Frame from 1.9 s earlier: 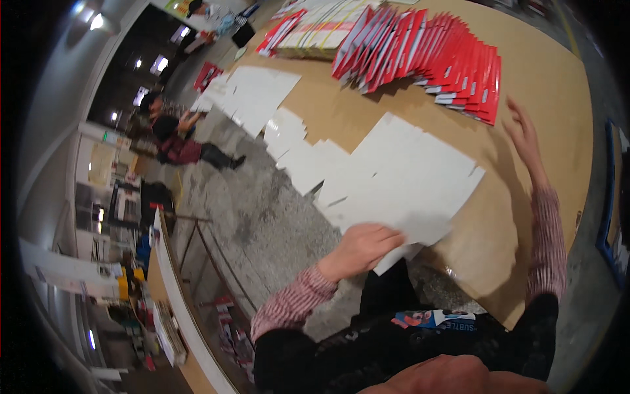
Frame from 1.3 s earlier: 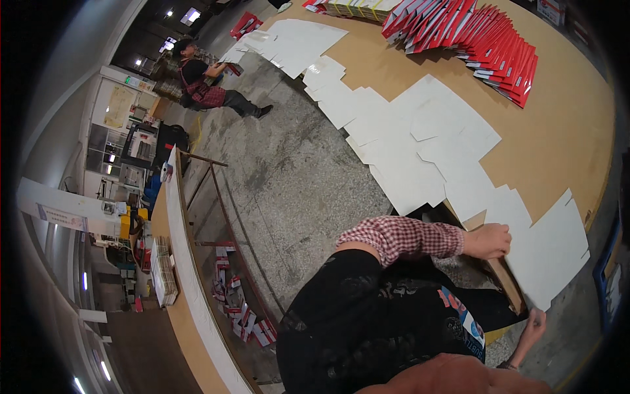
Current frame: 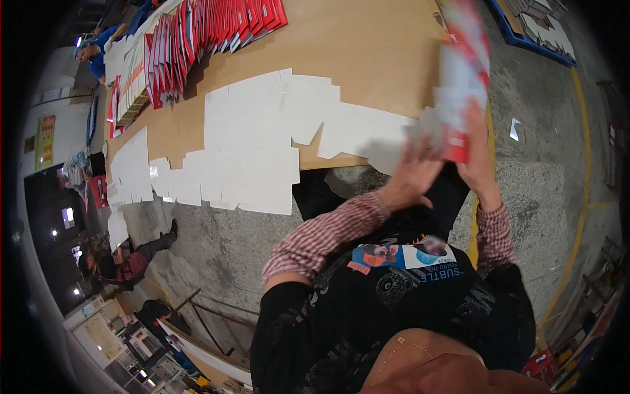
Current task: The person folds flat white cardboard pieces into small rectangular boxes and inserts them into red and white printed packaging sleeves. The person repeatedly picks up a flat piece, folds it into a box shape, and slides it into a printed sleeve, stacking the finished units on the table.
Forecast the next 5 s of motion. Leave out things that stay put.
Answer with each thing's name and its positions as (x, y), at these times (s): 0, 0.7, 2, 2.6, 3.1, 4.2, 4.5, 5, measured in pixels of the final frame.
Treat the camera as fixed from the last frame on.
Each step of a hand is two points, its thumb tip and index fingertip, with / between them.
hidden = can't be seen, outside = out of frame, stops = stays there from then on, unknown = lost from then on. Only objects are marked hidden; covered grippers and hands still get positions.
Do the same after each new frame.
red and white cardboard box blank: (448, 108) (422, 103) (452, 119) (452, 120) (453, 120) (448, 119) (437, 62) (329, 5)
red and white cardboard box blank: (241, 153) (241, 153) (241, 153) (241, 153) (241, 153) (241, 153) (241, 153) (250, 167)
left hand: (427, 202)/(440, 151) (343, 138)/(335, 132) (403, 169)/(401, 123) (412, 177)/(406, 120) (414, 175)/(408, 124) (420, 140)/(420, 117) (425, 138)/(417, 106) (309, 219)/(279, 195)
right hand: (453, 142)/(464, 106) (425, 149)/(428, 123) (424, 180)/(415, 144) (421, 186)/(406, 154) (433, 179)/(424, 143) (496, 160)/(497, 145) (443, 126)/(458, 108) (372, 0)/outside

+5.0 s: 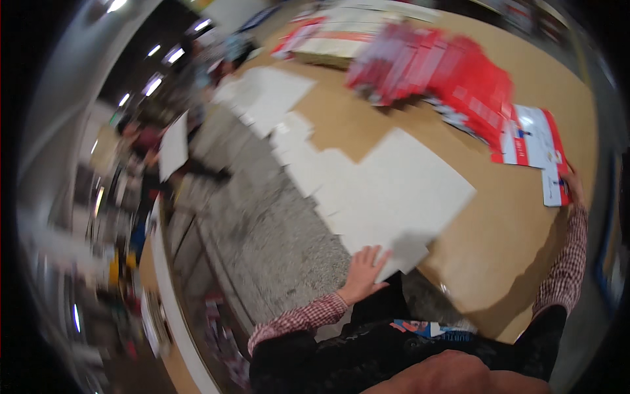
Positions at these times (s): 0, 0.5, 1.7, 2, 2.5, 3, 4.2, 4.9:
red and white cardboard box blank: (537, 148) (513, 120) hidden hidden hidden hidden hidden hidden
red and white cardboard box blank: (384, 202) (374, 196) (499, 286) (513, 304) (518, 289) (516, 283) (517, 300) (524, 305)
left hand: (386, 284)/(389, 250) (387, 250)/(392, 245) (473, 290)/(479, 285) (471, 320)/(493, 316) (465, 316)/(487, 309) (461, 268)/(462, 257) (438, 278)/(426, 252) (467, 329)/(499, 289)
right hand: (560, 174)/(561, 157) (526, 176)/(528, 156) (498, 334)/(509, 311) (495, 339)/(515, 323) (501, 325)/(522, 301) (495, 321)/(514, 305) (467, 329)/(478, 301) (484, 331)/(502, 308)

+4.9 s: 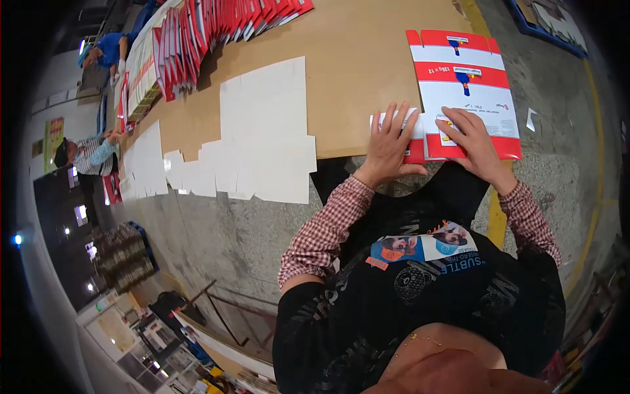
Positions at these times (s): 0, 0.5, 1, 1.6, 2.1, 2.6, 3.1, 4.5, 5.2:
red and white cardboard box blank: (460, 101) (459, 102) (403, 49) outside hidden hidden hidden hidden hidden
red and white cardboard box blank: (258, 143) (258, 143) (258, 143) (252, 118) (409, 103) (437, 96) (439, 98) (436, 91) (450, 113)
left hand: (429, 172)/(416, 114) (422, 138)/(420, 108) (390, 136)/(376, 107) (295, 187)/(287, 170) (421, 178)/(433, 140) (418, 145)/(426, 123) (422, 137)/(424, 114) (368, 144)/(366, 131) (344, 153)/(336, 154)
right hand: (451, 157)/(437, 124) (503, 141)/(512, 123) (461, 95)/(461, 73) outside (493, 145)/(489, 132) (456, 150)/(455, 117) (452, 140)/(452, 115) (426, 138)/(420, 113) (425, 176)/(411, 146)

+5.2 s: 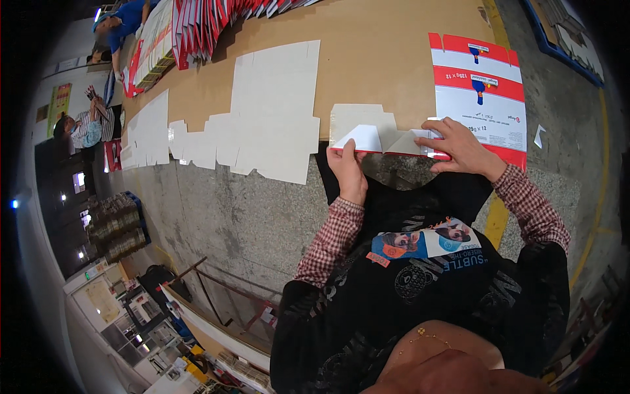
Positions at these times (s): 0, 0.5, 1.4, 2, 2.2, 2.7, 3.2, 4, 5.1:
red and white cardboard box blank: (463, 110) (478, 100) (491, 104) (413, 22) outside outside outside hidden hidden
red and white cardboard box blank: (268, 120) (268, 120) (268, 120) (268, 120) (268, 120) (268, 120) (292, 103) (441, 101) (470, 114)
left hand: (353, 139)/(344, 139) (431, 159)/(424, 102) (440, 103)/(432, 95) (327, 161)/(309, 143) (327, 172)/(298, 152) (319, 180)/(306, 150) (359, 136)/(358, 125) (396, 144)/(409, 124) (456, 175)/(475, 138)
right hand: (431, 171)/(421, 139) (456, 156)/(448, 120) (487, 147)/(493, 133) (466, 16)/outside outside outside (381, 123)/(359, 109) (453, 155)/(456, 119) (538, 166)/(545, 159)

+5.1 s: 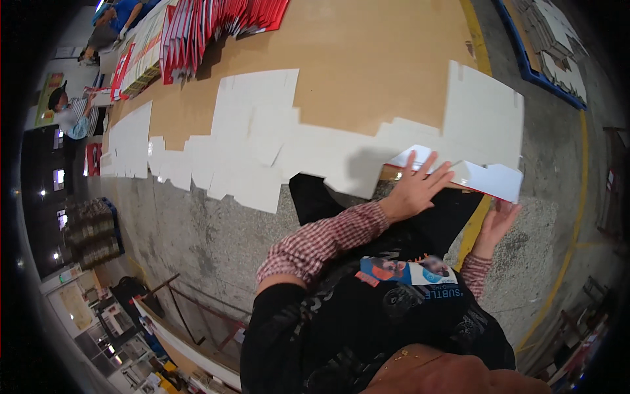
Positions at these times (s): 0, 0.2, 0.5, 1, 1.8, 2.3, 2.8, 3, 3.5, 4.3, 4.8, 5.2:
red and white cardboard box blank: (448, 148) (473, 164) (456, 133) (433, 127) (437, 144) (444, 140) (443, 142) (446, 143) (448, 128) (301, 10) (288, 13) (288, 13)
red and white cardboard box blank: (246, 143) (246, 143) (246, 143) (246, 143) (246, 143) (246, 143) (246, 143) (246, 143) (246, 143) (246, 143) (298, 142) (426, 138)
left hand: (431, 208)/(452, 173) (440, 235)/(472, 194) (382, 175)/(390, 160) (353, 150)/(345, 137) (322, 180)/(314, 176) (404, 202)/(400, 142) (408, 187)/(401, 141) (409, 179)/(407, 142) (413, 164)/(413, 136) (290, 209)/(265, 185) (350, 197)/(341, 193) (405, 175)/(415, 158)
right hand: (514, 197)/(522, 189) (494, 178)/(507, 158) (466, 163)/(470, 128) (436, 174)/(442, 147) (400, 202)/(387, 174) (427, 192)/(413, 161) (419, 198)/(417, 163) (420, 195)/(420, 163) (467, 175)/(472, 160) (300, 0)/outside (378, 175)/(358, 155) (486, 193)/(491, 173)

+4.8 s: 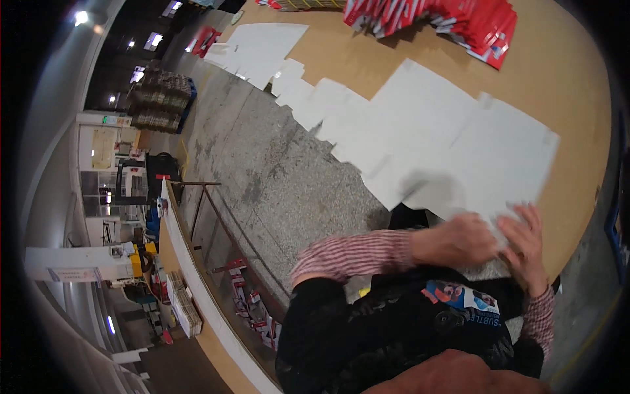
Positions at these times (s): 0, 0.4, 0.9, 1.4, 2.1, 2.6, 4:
red and white cardboard box blank: (453, 167) (531, 236) (532, 219) (538, 213) (533, 190) (533, 214) (532, 239)
left hand: (479, 253)/(480, 247) (505, 255)/(520, 248) (486, 262)/(518, 247) (496, 228)/(513, 212) (476, 275)/(512, 249) (494, 210)/(491, 197) (488, 271)/(518, 232)
right hand: (500, 247)/(501, 222) (537, 309)/(550, 298) (515, 269)/(532, 248) (518, 263)/(532, 246) (525, 257)/(544, 233) (521, 259)/(540, 238) (501, 278)/(513, 253)

